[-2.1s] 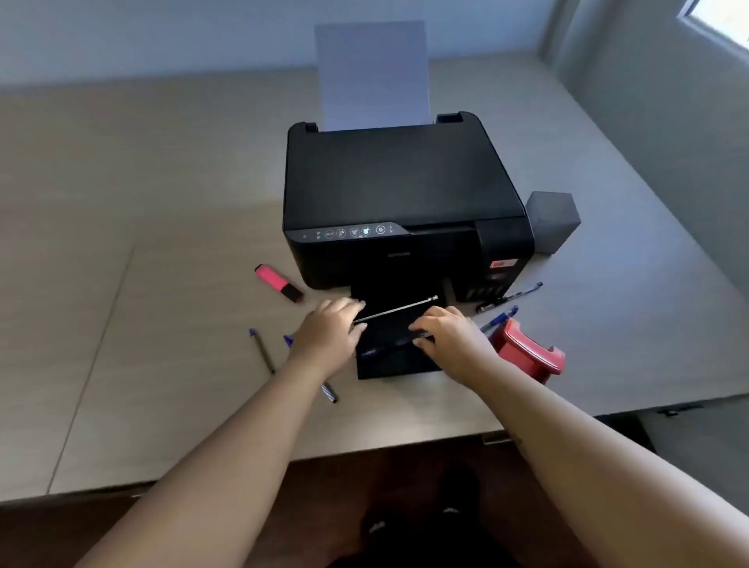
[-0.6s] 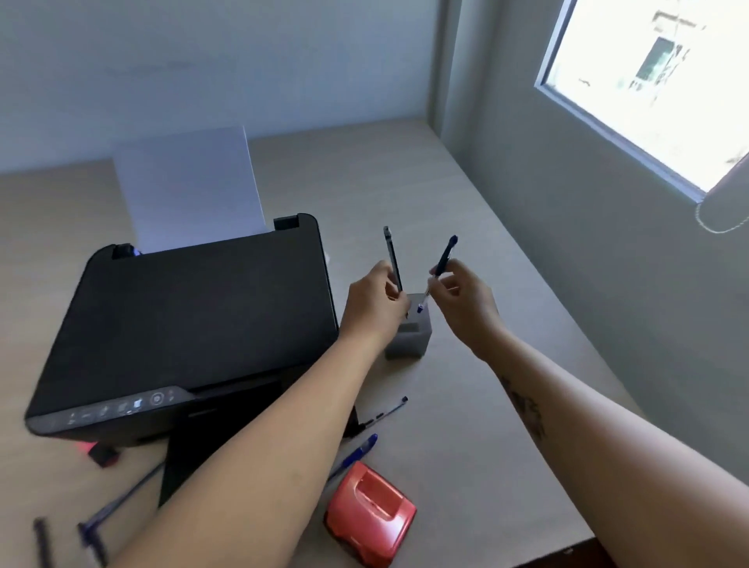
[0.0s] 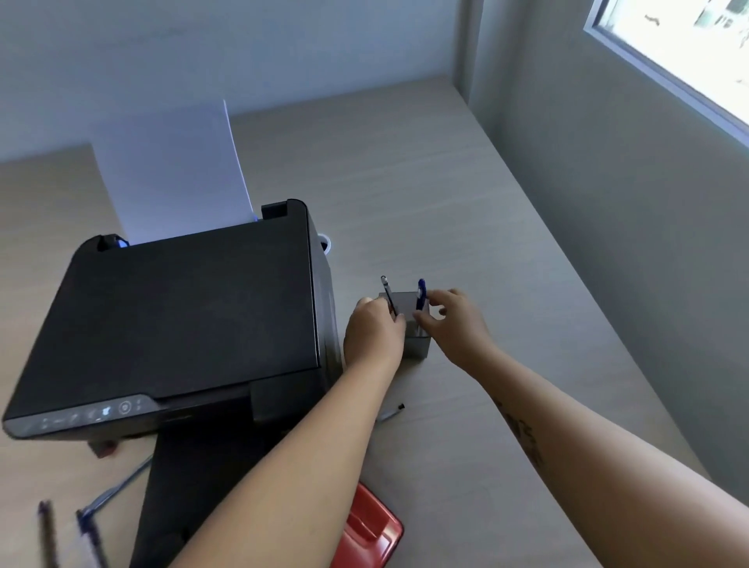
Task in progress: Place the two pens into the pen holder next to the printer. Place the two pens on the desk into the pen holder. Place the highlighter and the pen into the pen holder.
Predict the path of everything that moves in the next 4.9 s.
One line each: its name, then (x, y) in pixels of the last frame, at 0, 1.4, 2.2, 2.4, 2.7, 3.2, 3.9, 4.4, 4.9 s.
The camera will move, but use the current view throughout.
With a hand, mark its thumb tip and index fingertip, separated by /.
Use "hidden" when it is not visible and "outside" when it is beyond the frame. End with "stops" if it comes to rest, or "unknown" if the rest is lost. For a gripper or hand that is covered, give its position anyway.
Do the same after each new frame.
thin silver-tipped pen: (390, 300) (368, 287) stops
tan pen with blue cap: (47, 534) (52, 551) (85, 433) (196, 379) (354, 276) (397, 296) stops
blue and white striped pen: (92, 540) (82, 547) (101, 446) (235, 380) (416, 279) (422, 298) (381, 325) stops
pink highlighter: (103, 447) (103, 447) (103, 447) (103, 447) (103, 447) (103, 447) (103, 447) (103, 447) (85, 431)
left hand: (399, 310)/(389, 315) (32, 554)/(25, 563) (43, 465)/(53, 462) (163, 408)/(168, 408) (350, 291)/(343, 294) (399, 306)/(393, 309) (289, 298)/(287, 308) outside (34, 460)/(64, 427)
right hand: (417, 310)/(421, 294) outside/(88, 561) (92, 460)/(93, 458) (228, 392)/(240, 381) (412, 289)/(417, 286) (421, 312)/(423, 308) (339, 283)/(338, 289) (28, 440)/(23, 449) (110, 507)/(107, 491)

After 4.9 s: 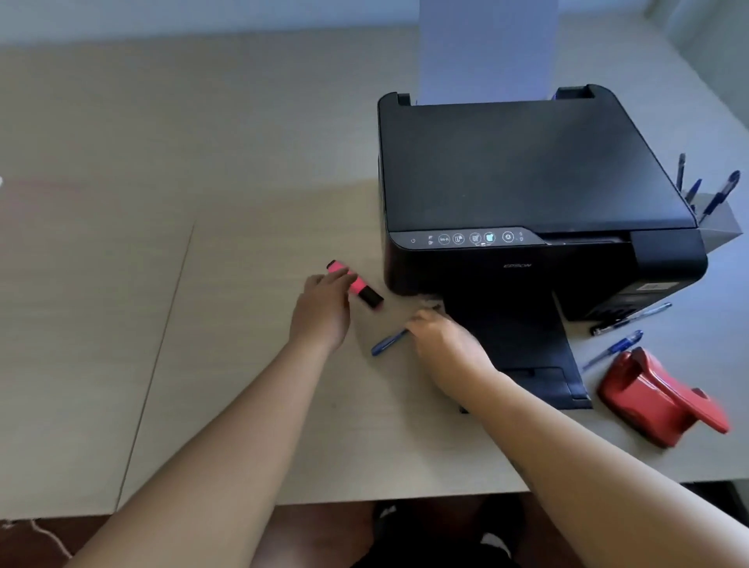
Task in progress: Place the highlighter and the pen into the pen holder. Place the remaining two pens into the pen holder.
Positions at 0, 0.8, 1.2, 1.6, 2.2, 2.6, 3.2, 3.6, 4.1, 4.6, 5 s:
pink highlighter: (355, 283) (352, 304) (381, 254) (626, 196) (717, 181) (709, 212) stops
translucent blue pen: (398, 337) (394, 327) (456, 248) (716, 186) outside (729, 210) (716, 209) (716, 209) (716, 209) (716, 209) hidden
blue gel pen: (613, 350) (613, 350) (613, 350) (613, 350) (613, 350) (613, 350) (613, 350) (613, 350) (612, 345) outside outside
black and clear pen: (631, 319) (631, 319) (631, 319) (631, 319) (631, 319) (631, 319) (631, 319) (631, 319) (619, 326) outside outside
left hand: (337, 294)/(352, 272) (337, 302)/(345, 301) (389, 259)/(390, 248) (656, 204)/(650, 191) (748, 173)/(726, 169) (736, 194)/(719, 188) outside (626, 344)/(622, 340) (609, 354)/(605, 352) outside outside
right hand: (424, 342)/(407, 331) (403, 335)/(401, 332) (459, 249)/(457, 244) (719, 182)/(723, 175) outside outside (730, 259)/(720, 258) (669, 305)/(656, 299) (663, 324)/(654, 321) outside outside

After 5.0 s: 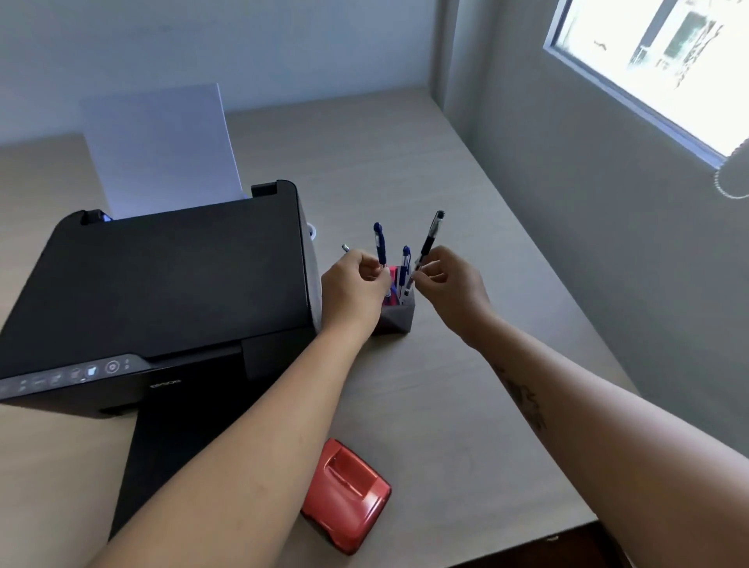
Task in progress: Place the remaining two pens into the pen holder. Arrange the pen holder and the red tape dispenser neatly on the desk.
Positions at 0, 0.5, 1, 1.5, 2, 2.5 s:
black and clear pen: (424, 253) (401, 285) (399, 281) (399, 281) hidden hidden
gray pen holder: (396, 309) (396, 309) (394, 309) (392, 312) (384, 308) (376, 300)
red hole punch (tape dispenser): (345, 495) (345, 495) (345, 495) (334, 483) (432, 370) (421, 306)
left hand: (384, 266)/(380, 265) (385, 274)/(379, 269) (395, 324)/(375, 264) (389, 318)/(367, 277) (389, 306)/(360, 270) (376, 304)/(351, 268)
right hand: (416, 273)/(419, 269) (410, 290)/(412, 280) (395, 421)/(404, 402) (299, 504)/(331, 461) (426, 369)/(426, 338) (412, 298)/(419, 291)

